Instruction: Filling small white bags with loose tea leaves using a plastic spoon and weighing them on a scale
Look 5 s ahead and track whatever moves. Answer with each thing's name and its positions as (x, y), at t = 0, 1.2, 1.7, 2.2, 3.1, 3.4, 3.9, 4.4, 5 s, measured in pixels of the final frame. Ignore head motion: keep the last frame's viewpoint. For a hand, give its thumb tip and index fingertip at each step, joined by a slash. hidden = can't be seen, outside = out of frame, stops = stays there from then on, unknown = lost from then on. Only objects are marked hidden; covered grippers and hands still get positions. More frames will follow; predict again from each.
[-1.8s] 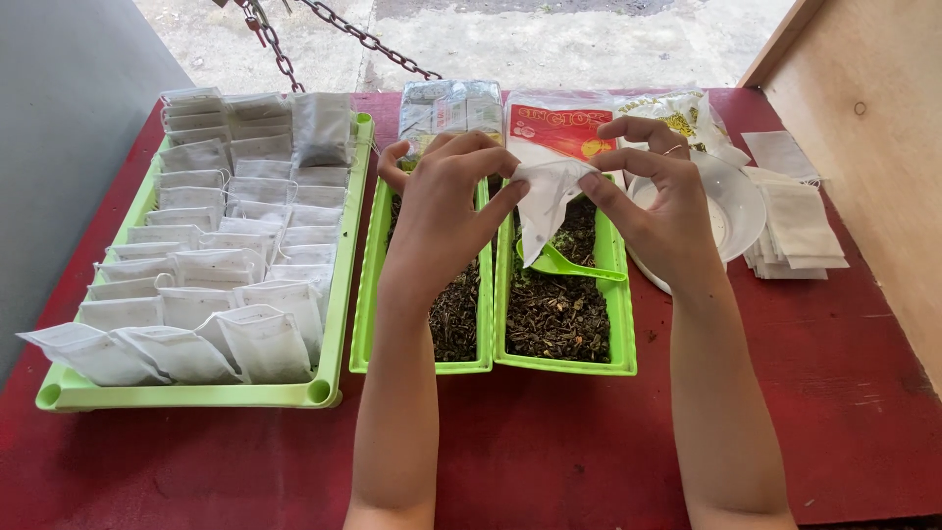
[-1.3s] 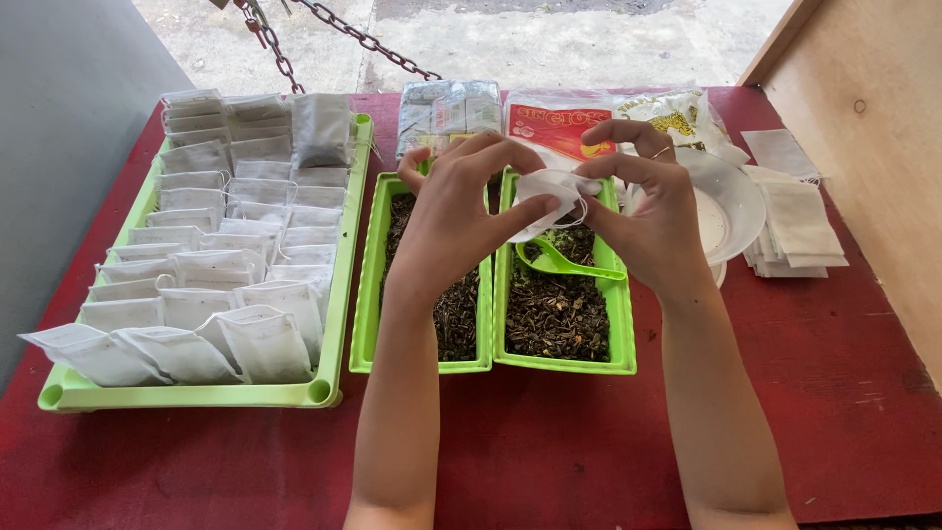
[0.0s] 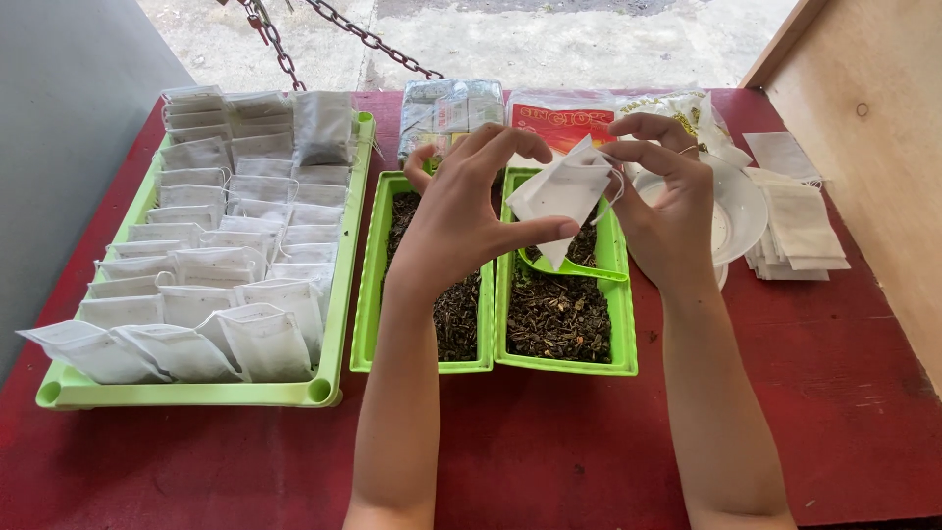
white drawstring tea bag: (562, 196) (515, 182) (497, 184) (505, 189) (509, 189) (509, 189) (515, 197) (513, 203) (496, 213)
green plastic spoon: (567, 266) (557, 261) (556, 254) (553, 280) hidden hidden hidden (562, 274) (616, 208)
left hand: (578, 231)/(545, 166) (495, 228)/(494, 198) (478, 233)/(467, 191) (484, 236)/(472, 196) (487, 229)/(475, 203) (488, 230)/(475, 205) (490, 236)/(477, 214) (483, 237)/(475, 213) (449, 239)/(452, 236)
right hand: (598, 163)/(594, 155) (583, 284)/(600, 275) (585, 229)/(591, 221) (571, 257)/(569, 246) (567, 207)/(567, 203) (563, 206)/(561, 202) (581, 214)/(586, 207) (580, 239)/(585, 233) (667, 163)/(679, 163)

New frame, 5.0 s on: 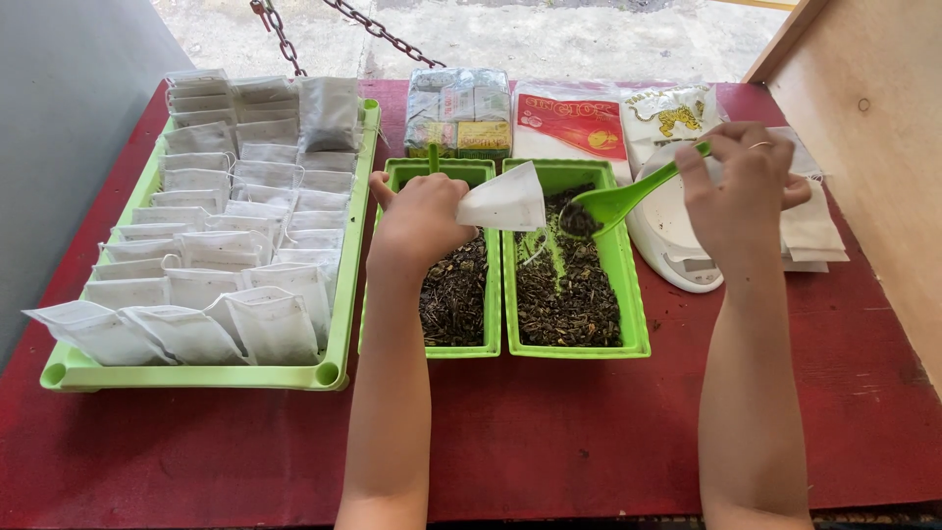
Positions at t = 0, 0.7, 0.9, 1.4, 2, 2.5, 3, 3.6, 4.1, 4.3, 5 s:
white drawstring tea bag: (505, 202) (547, 209) (528, 202) (491, 195) (506, 206) (508, 218) (553, 203) (506, 201) (540, 188) (563, 181) (588, 145)
green plastic spoon: (626, 197) (600, 175) (613, 153) (565, 226) (569, 248) (635, 182) (622, 163) (566, 241) (566, 270) stops
left hand: (458, 226)/(461, 224) (541, 249)/(515, 236) (520, 241)/(500, 229) (469, 231)/(454, 212) (483, 240)/(471, 217) (480, 250)/(468, 236) (549, 236)/(515, 235) (487, 232)/(466, 219) (522, 225)/(497, 207) (546, 226)/(521, 207) (541, 198)/(539, 191)
right hand: (678, 152)/(688, 153) (644, 193)/(633, 177) (682, 186)/(687, 153) (588, 200)/(592, 195) (592, 210)/(593, 208) (702, 135)/(705, 144) (686, 170)/(669, 157) (593, 193)/(599, 195) (603, 216)/(602, 207) (573, 227)/(578, 203) (586, 195)/(592, 178)

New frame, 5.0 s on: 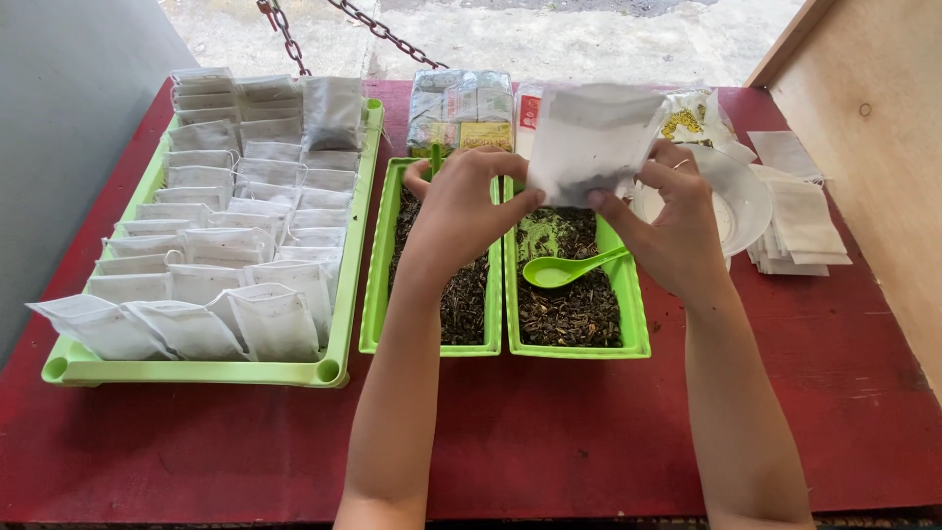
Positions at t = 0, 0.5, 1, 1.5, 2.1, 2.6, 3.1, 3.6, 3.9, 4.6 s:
white drawstring tea bag: (589, 144) (567, 157) (577, 148) (578, 139) (572, 136) (551, 171) (561, 160) (583, 179) (610, 164) (576, 171)
left hand: (542, 197)/(540, 190) (544, 192)/(540, 183) (556, 197)/(543, 171) (528, 195)/(528, 195) (540, 203)/(532, 203) (568, 213)/(536, 186) (549, 223)/(534, 197) (568, 197)/(558, 196) (580, 185)/(559, 192) (572, 231)/(555, 210)
right hand: (586, 193)/(593, 177) (557, 208)/(565, 186) (575, 181)/(578, 163) (586, 195)/(585, 172) (574, 200)/(579, 197) (562, 210)/(566, 203) (570, 210)/(565, 173) (562, 201)/(576, 209) (559, 188)/(570, 189) (559, 208)/(565, 209)

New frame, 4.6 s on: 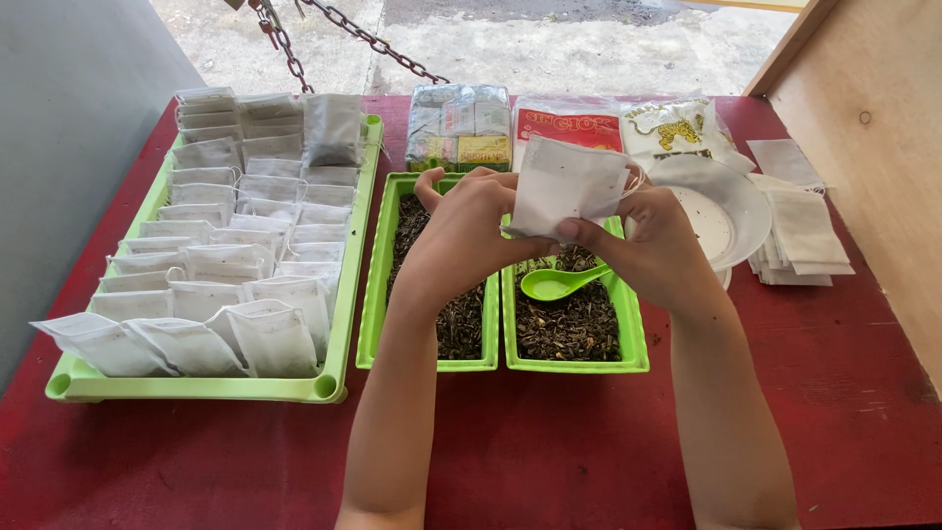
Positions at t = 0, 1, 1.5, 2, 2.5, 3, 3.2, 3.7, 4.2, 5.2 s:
white drawstring tea bag: (568, 188) (584, 199) (582, 231) (575, 223) (548, 229) (550, 218) (541, 214) (544, 225) (537, 230) (536, 223)
left hand: (565, 247)/(549, 227) (552, 223)/(549, 222) (547, 239)/(547, 232) (572, 222)/(554, 199) (569, 227)/(560, 187) (538, 185)/(534, 183) (528, 188)/(526, 184) (543, 212)/(536, 184) (530, 208)/(527, 206) (507, 267)/(497, 234)
right hand: (552, 225)/(558, 226) (564, 232)/(573, 234) (585, 215)/(588, 206) (560, 217)/(581, 198) (568, 211)/(576, 200) (607, 168)/(577, 182) (576, 208)/(568, 175) (561, 212)/(584, 203) (565, 211)/(570, 177) (616, 226)/(612, 206)

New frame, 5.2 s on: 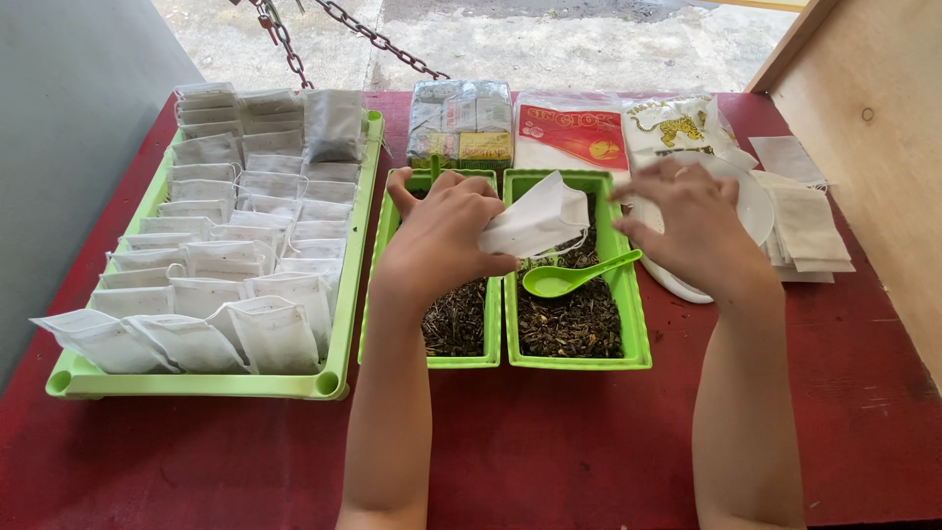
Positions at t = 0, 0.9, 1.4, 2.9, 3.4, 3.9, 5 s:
white drawstring tea bag: (539, 219) (541, 230) (539, 231) (529, 236) (511, 228) (543, 228) (524, 219)
green plastic spoon: (571, 277) (544, 277) (546, 270) (597, 277) (628, 214) (625, 179) (559, 275)
left hand: (510, 263)/(499, 231) (509, 269)/(499, 234) (504, 269)/(492, 244) (500, 276)/(481, 257) (477, 265)/(462, 253) (541, 275)/(500, 272) (506, 260)/(479, 243)
right hand: (619, 223)/(615, 203) (595, 227)/(593, 229) (595, 222)/(591, 216) (626, 228)/(624, 227) (701, 169)/(707, 168) (705, 145)/(698, 150) (594, 230)/(594, 234)

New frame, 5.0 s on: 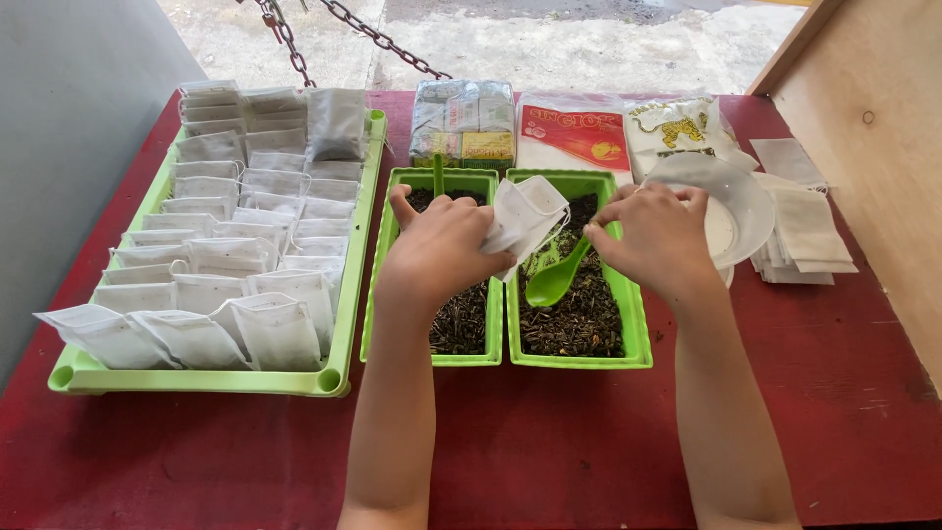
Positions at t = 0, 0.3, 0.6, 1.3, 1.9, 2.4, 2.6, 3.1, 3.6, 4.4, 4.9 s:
white drawstring tea bag: (525, 218) (538, 214) (560, 217) (569, 185) (564, 157) (577, 154) (574, 152) (593, 145) (590, 153) (574, 205) (569, 214)
left hand: (508, 259)/(481, 242) (520, 253)/(491, 233) (549, 261)/(519, 238) (556, 246)/(541, 209) (539, 216)/(537, 209) (562, 231)/(550, 194) (573, 219)/(559, 189) (561, 213)/(561, 193) (568, 237)/(559, 204) (556, 212)/(551, 205) (556, 221)/(552, 208)
right hand: (596, 230)/(596, 234) (615, 253)/(614, 243) (558, 249)/(563, 229) (595, 187)/(592, 183) (575, 211)/(582, 186) (585, 199)/(594, 189) (568, 206)/(573, 188) (588, 208)/(592, 182) (568, 227)/(578, 191) (574, 218)/(578, 192) (576, 202)/(578, 196)

